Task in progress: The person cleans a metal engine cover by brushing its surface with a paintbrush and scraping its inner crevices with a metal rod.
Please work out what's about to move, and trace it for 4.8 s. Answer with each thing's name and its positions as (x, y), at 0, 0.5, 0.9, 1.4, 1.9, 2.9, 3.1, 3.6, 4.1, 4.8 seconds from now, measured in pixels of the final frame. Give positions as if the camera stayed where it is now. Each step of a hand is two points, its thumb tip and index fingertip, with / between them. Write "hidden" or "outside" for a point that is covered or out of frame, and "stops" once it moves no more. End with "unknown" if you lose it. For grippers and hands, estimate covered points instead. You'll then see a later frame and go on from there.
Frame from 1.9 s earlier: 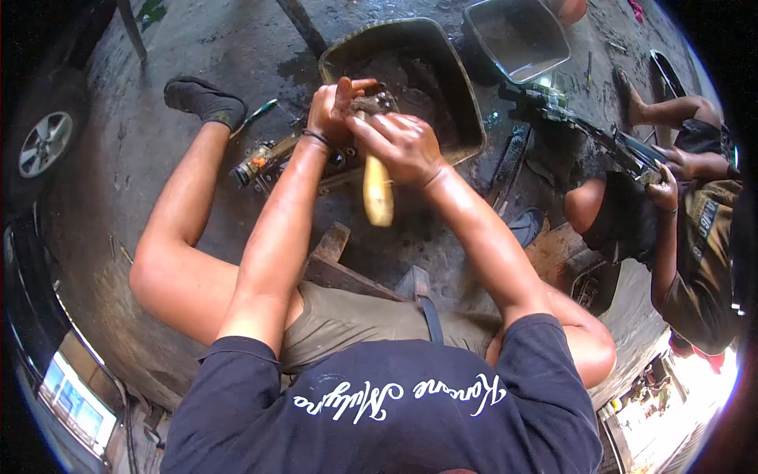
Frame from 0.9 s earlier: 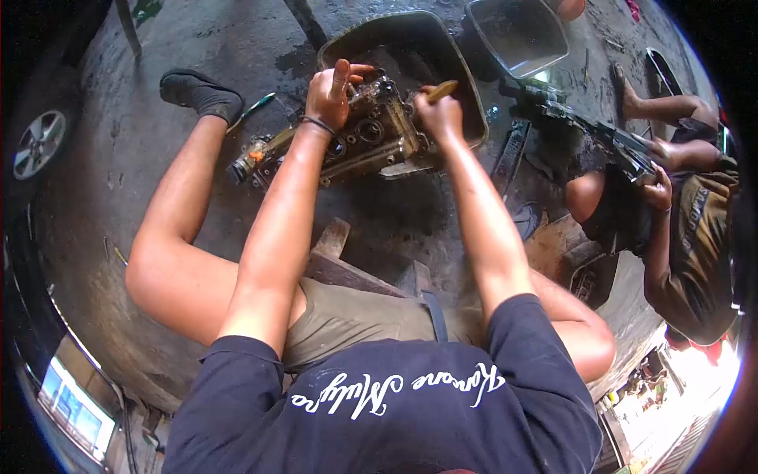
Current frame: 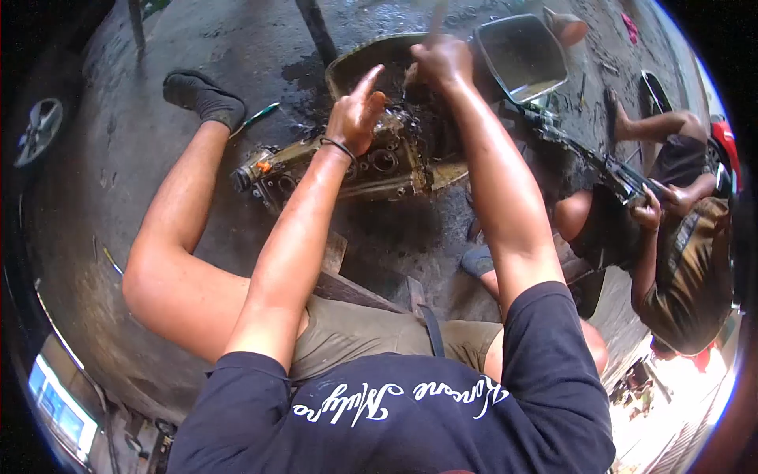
metal engine valve cover: (353, 164) (359, 150) (361, 147) (338, 139) (321, 121) (449, 78) (452, 82) (457, 90) (456, 86) (430, 61)
wide paintbrush with yellow handle: (429, 45) (472, 123) (486, 149) (406, 183) (427, 168) (449, 147) (415, 149) (437, 128) (545, 31) (506, 112)
left hand: (381, 94)/(377, 66) (403, 120)/(387, 81) (396, 105)/(381, 71) (355, 70)/(342, 58) (292, 48)/(283, 40) (415, 15)/(335, 20) (413, 29)/(329, 32) (453, 67)/(379, 25) (469, 87)/(425, 16) (383, 59)/outside
right hand: (411, 47)/(424, 52) (451, 118)/(452, 107) (462, 134)/(468, 114) (397, 158)/(418, 143) (415, 153)/(428, 143) (445, 143)/(448, 142) (423, 147)/(424, 143) (432, 139)/(433, 144) (509, 12)/outside (479, 65)/(517, 35)

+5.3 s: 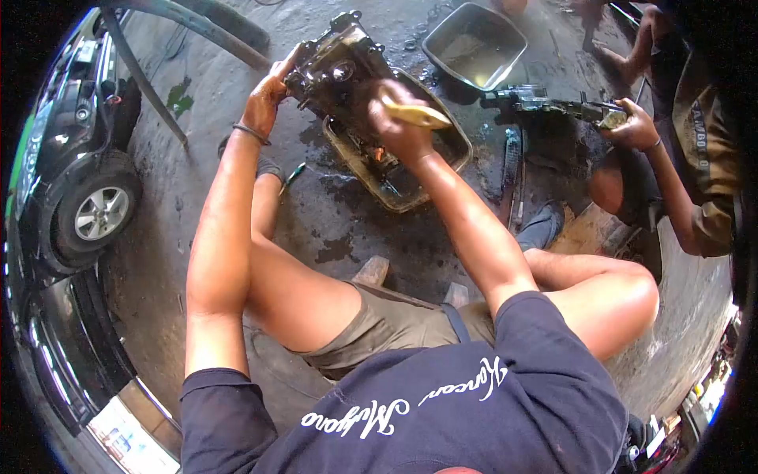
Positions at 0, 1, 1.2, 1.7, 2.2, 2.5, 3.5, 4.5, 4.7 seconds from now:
metal engine valve cover: (346, 89) (356, 84) (374, 89) (343, 135) (330, 140) (335, 133) (325, 130) (323, 122) (325, 118)
wide paintbrush with yellow handle: (405, 113) (465, 85) (460, 23) (424, 76) (431, 99) (437, 112) (422, 118) (442, 137) (363, 161)
left hand: (282, 77)/(302, 44) (303, 53)/(305, 40) (350, 66)/(321, 32) (299, 140)/(272, 110) (274, 159)/(245, 136) (277, 153)/(250, 131) (277, 133)/(258, 122) (272, 122)/(251, 116) (266, 117)/(256, 111)
right hand: (369, 101)/(372, 84) (433, 69)/(433, 57) (433, 14)/(427, 7) (404, 79)/(396, 79) (416, 103)/(414, 100) (427, 100)/(426, 96) (406, 109)/(410, 106) (426, 143)/(437, 139) (469, 150)/(467, 149)

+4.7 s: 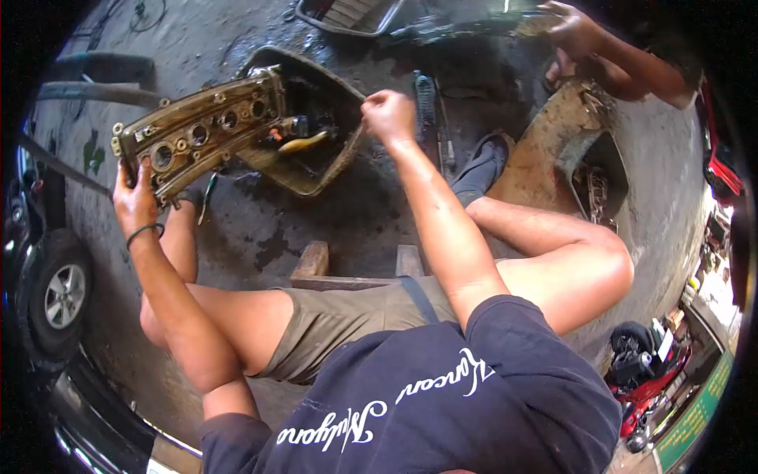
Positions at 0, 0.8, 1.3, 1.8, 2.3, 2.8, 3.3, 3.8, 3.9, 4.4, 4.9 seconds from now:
long thin gray rod-like brush: (444, 124) (403, 138) (326, 103) (327, 86) (322, 111) (304, 126) (325, 100) (336, 98) (318, 135) (312, 180) (308, 169)
left hand: (145, 157)/(137, 153) (143, 151)/(128, 145) (142, 145)/(127, 142) (141, 146)/(128, 144) (142, 150)/(123, 151) (142, 150)/(129, 148) (147, 151)/(131, 151) (144, 149)/(128, 148) (143, 149)/(128, 150) (142, 143)/(125, 144) (145, 135)/(127, 140)
right hand: (368, 106)/(367, 105) (369, 120)/(366, 119) (306, 130)/(312, 135) (289, 84)/(288, 85) (285, 98)/(281, 99) (273, 108)/(270, 108) (289, 105)/(286, 109) (306, 100)/(303, 106) (290, 130)/(289, 132) (289, 161)/(284, 157) (285, 156)/(281, 150)

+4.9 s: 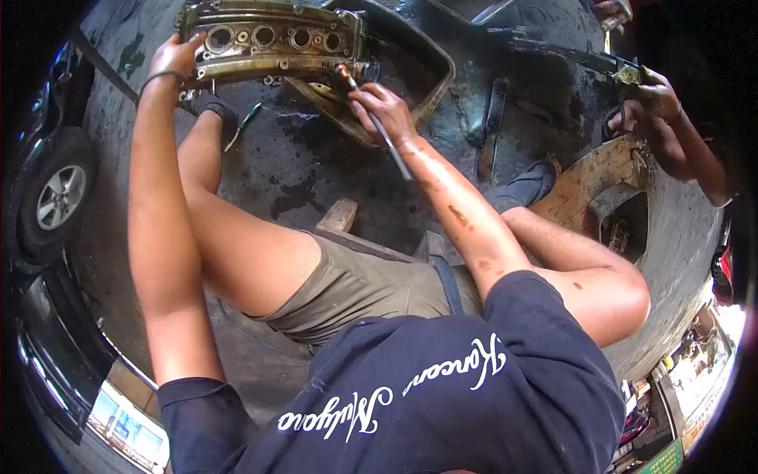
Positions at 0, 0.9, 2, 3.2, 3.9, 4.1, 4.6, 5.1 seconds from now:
metal engine valve cover: (270, 39) (323, 74) (280, 57) (281, 61) (278, 64) (282, 63) stops
long thin gray rod-like brush: (377, 123) (386, 135) (376, 126) (391, 134) (415, 51) (419, 57) (409, 61) (362, 138)
left hand: (210, 33)/(186, 36) (207, 81)/(207, 100) (211, 28)/(211, 50) (225, 21)/(225, 44) (230, 19)/(232, 42) (226, 20)/(228, 42) (212, 33)/(215, 55) (216, 36)/(215, 58)
right hand: (356, 103)/(353, 96) (358, 112)/(353, 102) (344, 108)/(341, 98) (363, 106)/(364, 99) (366, 57)/(361, 66) (375, 50)/(371, 61) (370, 52)/(371, 52) (346, 114)/(345, 107)

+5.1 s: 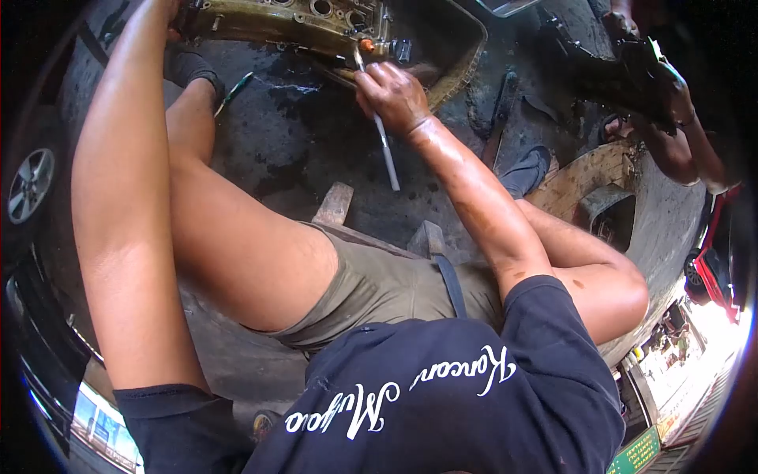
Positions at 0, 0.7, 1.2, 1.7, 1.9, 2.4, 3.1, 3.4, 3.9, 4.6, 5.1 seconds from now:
metal engine valve cover: (288, 21) (294, 18) (285, 20) (281, 12) (286, 11) (345, 12) (325, 12) outside outside outside outside
long thin gray rod-like brush: (378, 118) (440, 44) (419, 35) (398, 45) (427, 15) (343, 62) (485, 64) (457, 50) (400, 59) (472, 23) (477, 16)
left hand: outside/(209, 16) outside/(202, 5) (216, 1)/(195, 10) outside/(198, 0) outside outside outside outside outside unknown
right hand: (362, 89)/(363, 82) (430, 34)/(434, 34) (384, 15)/(381, 13) (367, 12)/(360, 12) outside outside (435, 16)/(422, 16) (434, 47)/(436, 50) (385, 56)/(393, 61) outside outside

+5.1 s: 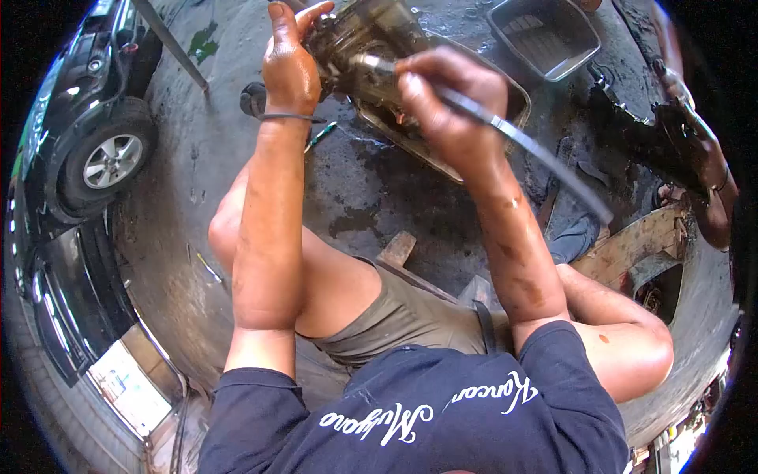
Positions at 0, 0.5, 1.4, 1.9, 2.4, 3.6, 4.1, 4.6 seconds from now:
metal engine valve cover: (370, 59) (373, 63) (369, 47) (389, 40) (396, 62) (428, 42) (430, 31) (435, 19)
long thin gray rod-like brush: (488, 118) (527, 96) (478, 131) (444, 136) (508, 124) (532, 116) (452, 123) (418, 131)
left hand: (259, 12)/(321, 6) (246, 16)/(331, 6) (255, 14)/(336, 1) (269, 0)/outside (283, 2)/outside outside outside outside
right hand: (407, 76)/(401, 70) (448, 48)/(439, 41) (394, 88)/(389, 77) (396, 100)/(388, 91) (450, 65)/(447, 61) (501, 85)/(497, 78) (397, 44)/(387, 33) (390, 75)/(398, 70)

